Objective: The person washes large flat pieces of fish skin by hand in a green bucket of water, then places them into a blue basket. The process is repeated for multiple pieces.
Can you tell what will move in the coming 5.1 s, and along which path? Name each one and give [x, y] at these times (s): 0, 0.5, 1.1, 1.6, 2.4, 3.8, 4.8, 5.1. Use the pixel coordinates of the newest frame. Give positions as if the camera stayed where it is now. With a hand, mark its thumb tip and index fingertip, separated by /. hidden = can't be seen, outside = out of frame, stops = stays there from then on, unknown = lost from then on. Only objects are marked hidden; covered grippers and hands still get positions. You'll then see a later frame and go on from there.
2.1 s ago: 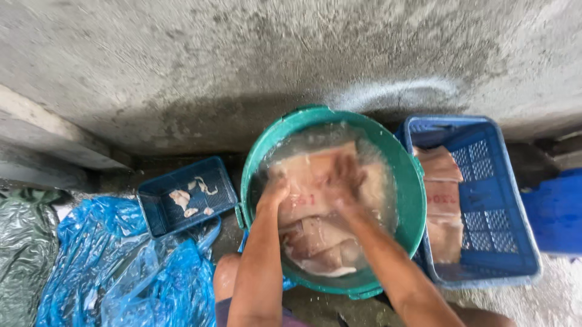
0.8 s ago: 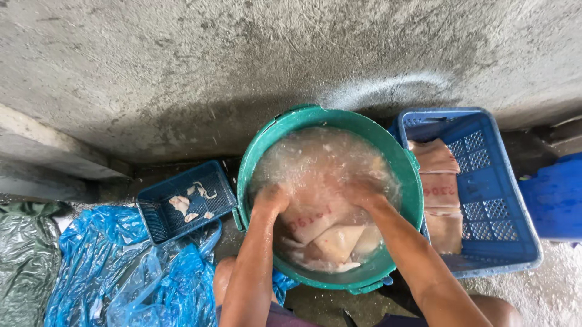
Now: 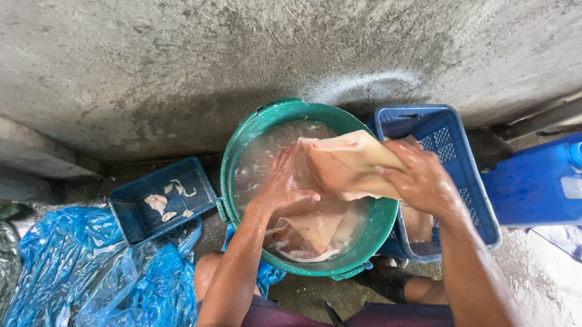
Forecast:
flat skin piece with red stamp: [350, 165] [365, 177] [472, 170] [468, 194] [418, 187] [416, 177] stops
flat skin piece with red numbers: hidden hidden hidden hidden hidden [304, 179] [294, 189] [291, 182]
left hand: [316, 200]/[295, 142] [322, 195]/[314, 177] [397, 173]/[391, 146] [447, 180]/[440, 168] [418, 183]/[417, 166] [280, 197]/[268, 169] [269, 195]/[266, 189] [263, 189]/[259, 178]
right hand: [383, 173]/[389, 151] [403, 183]/[412, 166] [518, 180]/[541, 169] [520, 205]/[531, 200] [448, 193]/[458, 183] [311, 179]/[313, 167] [303, 191]/[298, 180] [289, 207]/[283, 200]

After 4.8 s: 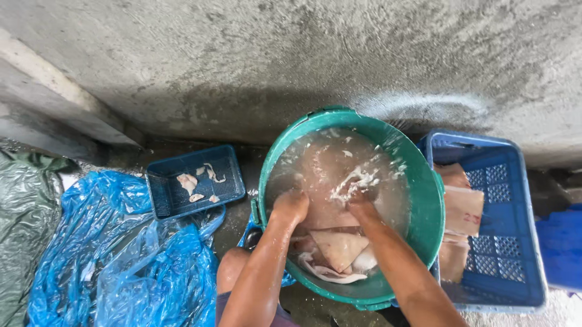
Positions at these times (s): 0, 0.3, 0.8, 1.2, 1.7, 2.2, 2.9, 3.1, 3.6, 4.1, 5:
flat skin piece with red numbers: [327, 195] [326, 188] [321, 187] [364, 188] [352, 191] [340, 192] [341, 235] [347, 228] [367, 204] [332, 200] [333, 210]
left hand: [301, 196]/[299, 188] [297, 189]/[294, 176] [297, 180]/[291, 157] [322, 195]/[296, 162] [300, 200]/[302, 179] [298, 198]/[304, 174] [331, 218]/[325, 196] [314, 219]/[321, 191] [323, 202]/[334, 197] [293, 203]/[299, 195] [305, 204]/[293, 170]
right hand: [337, 200]/[333, 187] [320, 213]/[314, 204] [332, 192]/[327, 179] [396, 178]/[391, 167] [317, 219]/[314, 201] [319, 209]/[317, 197] [333, 240]/[327, 204] [339, 241]/[333, 216] [348, 178]/[344, 167] [305, 201]/[306, 180] [343, 256]/[344, 225]

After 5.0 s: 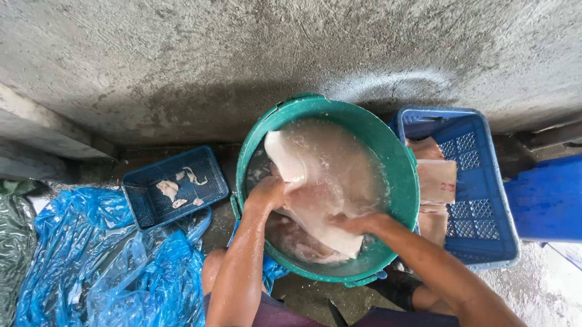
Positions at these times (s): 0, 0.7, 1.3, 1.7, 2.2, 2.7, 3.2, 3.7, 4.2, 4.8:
flat skin piece with red numbers: [314, 195] [326, 184] [348, 197] [517, 176] [520, 209] [448, 229] [437, 227] stops
yellowish-pink skin piece: hidden hidden hidden hidden hidden hidden hidden [309, 222] [330, 208] [315, 179]
left hand: [286, 193]/[270, 162] [312, 208]/[305, 165] [346, 205]/[346, 186] [430, 199]/[438, 156] [469, 207]/[470, 200] [426, 226]/[418, 203] [455, 175]/[461, 153] [290, 196]/[288, 191] [318, 196]/[316, 182] [283, 193]/[284, 190]
right hand: [329, 239]/[327, 209] [332, 188]/[330, 178] [356, 201]/[354, 183] [540, 192]/[558, 164] [543, 228]/[557, 227] [480, 241]/[493, 240] [470, 186]/[468, 176] [308, 240]/[307, 204] [341, 203]/[334, 192] [309, 206]/[301, 183]

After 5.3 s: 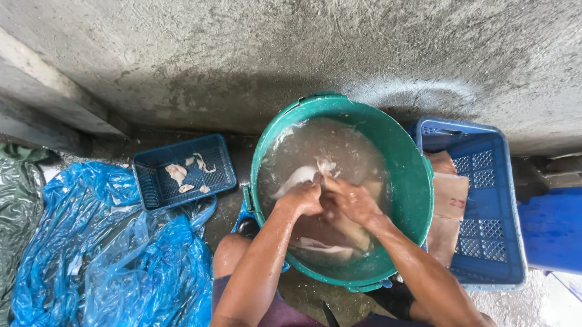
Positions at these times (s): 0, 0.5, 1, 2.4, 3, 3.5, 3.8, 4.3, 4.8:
yellowish-pink skin piece: [332, 195] [338, 170] [345, 169] [354, 168] [341, 170] [347, 168] [357, 168] [353, 175] [324, 187]
left hand: [326, 211]/[318, 177] [307, 182]/[305, 175] [305, 187]/[307, 179] [308, 189]/[299, 161] [289, 191]/[291, 185] [291, 192]/[303, 160] [301, 197]/[307, 184] [326, 172]/[326, 151] [321, 239]/[326, 228]
right hand: [337, 199]/[333, 184] [327, 172]/[335, 149] [315, 214]/[322, 181] [383, 150]/[384, 146] [304, 202]/[299, 182] [310, 216]/[313, 187] [309, 221]/[314, 201] [366, 174]/[369, 155] [354, 194]/[356, 179]

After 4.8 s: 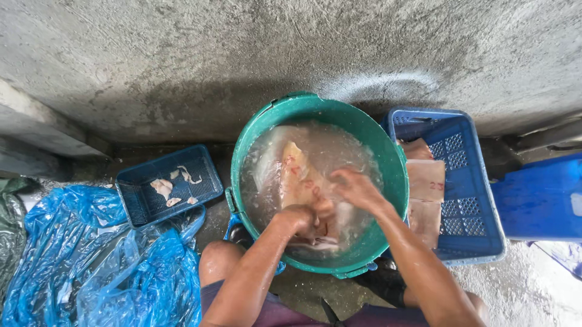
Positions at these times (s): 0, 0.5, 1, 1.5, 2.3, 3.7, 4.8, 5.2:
yellowish-pink skin piece: [305, 186] [332, 194] [336, 168] [327, 178] [508, 220] [420, 145] stops
long pale skin piece: hidden hidden [285, 154] [285, 154] [285, 154] [285, 154] [367, 154] [328, 191]
left hand: [307, 237]/[311, 226] [325, 209]/[310, 164] [327, 198]/[324, 169] [341, 194]/[331, 172] [480, 218]/[505, 193] [425, 136]/[429, 105] [325, 183]/[320, 157] [282, 181]/[271, 168]
right hand: [335, 190]/[336, 175] [340, 179]/[343, 166] [377, 153]/[379, 144] [345, 190]/[348, 179] [539, 234]/[550, 228] [444, 140]/[447, 128] [403, 139]/[405, 131] [304, 199]/[302, 185]

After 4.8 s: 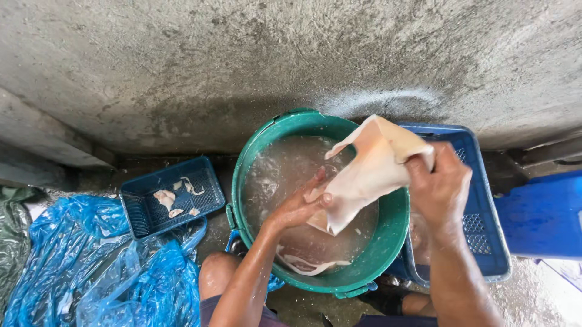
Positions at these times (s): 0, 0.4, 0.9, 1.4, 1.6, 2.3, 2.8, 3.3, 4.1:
long pale skin piece: [368, 173] [331, 205] [327, 220] [321, 222] [329, 193] [317, 178] [322, 186] [360, 226] [317, 188]
left hand: [328, 199]/[323, 173] [287, 193]/[277, 180] [282, 198]/[281, 182] [299, 192]/[290, 172] [308, 184]/[278, 156] [282, 202]/[285, 177] [287, 204]/[296, 177] [321, 225]/[327, 192] [282, 207]/[283, 204]
right hand: [401, 160]/[404, 153] [308, 213]/[306, 199] [314, 217]/[316, 196] [331, 215]/[333, 207] [341, 168]/[346, 162] [302, 216]/[300, 193] [346, 218]/[339, 211] [378, 213]/[365, 202] [291, 221]/[286, 199]

